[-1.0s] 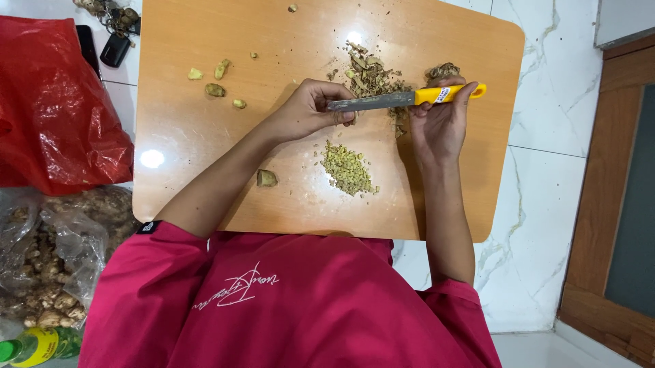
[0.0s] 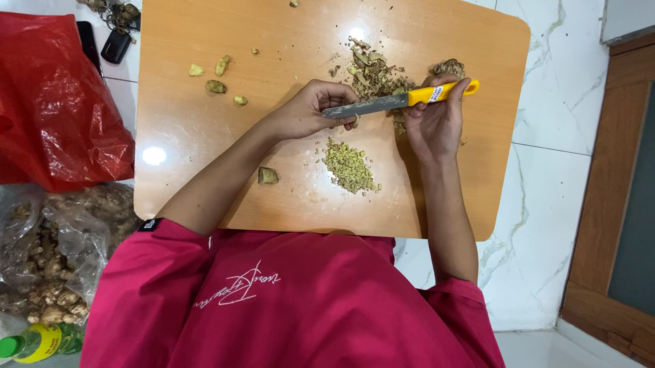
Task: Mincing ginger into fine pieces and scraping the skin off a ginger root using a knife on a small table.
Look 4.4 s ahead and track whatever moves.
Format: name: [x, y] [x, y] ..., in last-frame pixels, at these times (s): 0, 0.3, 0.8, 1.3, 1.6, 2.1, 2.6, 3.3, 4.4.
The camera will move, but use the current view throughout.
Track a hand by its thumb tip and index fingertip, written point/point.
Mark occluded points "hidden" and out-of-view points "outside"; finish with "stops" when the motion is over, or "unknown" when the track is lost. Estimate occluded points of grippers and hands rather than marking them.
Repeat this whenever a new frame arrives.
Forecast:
yellow-handled knife: [401, 100] [399, 101] [393, 102] [387, 106] [397, 103] [391, 106] [387, 108] [399, 107] [406, 168]
small thin ginger piece: [351, 121] [351, 121] [351, 122] [352, 123] [351, 121] [352, 121] [352, 123] [352, 105] [363, 119]
left hand: [357, 118]/[360, 113] [356, 119]/[361, 113] [355, 121]/[361, 114] [356, 119]/[359, 116] [353, 119]/[356, 113] [353, 120]/[356, 112] [353, 118]/[355, 113] [353, 105]/[353, 106] [359, 116]/[363, 91]
right hand: [474, 81]/[440, 83] [470, 81]/[437, 83] [462, 79]/[428, 83] [455, 80]/[421, 84] [469, 82]/[435, 84] [464, 87]/[430, 88] [458, 88]/[424, 91] [474, 86]/[438, 88] [370, 135]/[369, 123]

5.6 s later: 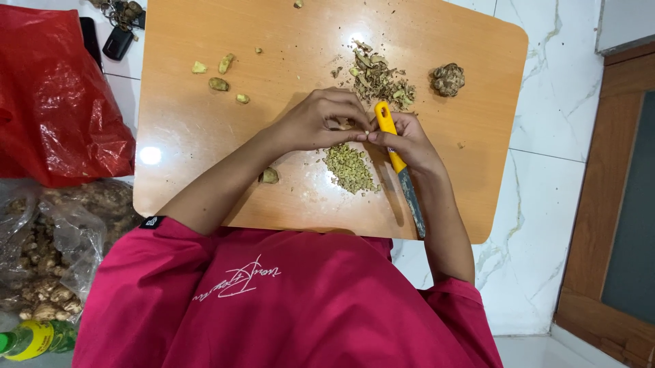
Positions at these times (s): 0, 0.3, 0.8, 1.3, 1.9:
yellow-handled knife: [400, 169] [406, 164] [430, 128] [419, 103] [412, 106]
small thin ginger piece: [367, 134] [362, 125] [346, 112] [340, 113] [339, 116]
left hand: [364, 135]/[366, 129] [358, 128]/[357, 124] [343, 112]/[345, 108] [340, 116]/[337, 109] [339, 113]/[340, 111]
right hand: [368, 139]/[370, 131] [382, 120]/[382, 120] [479, 81]/[455, 82] [473, 86]/[458, 91] [459, 86]/[450, 94]

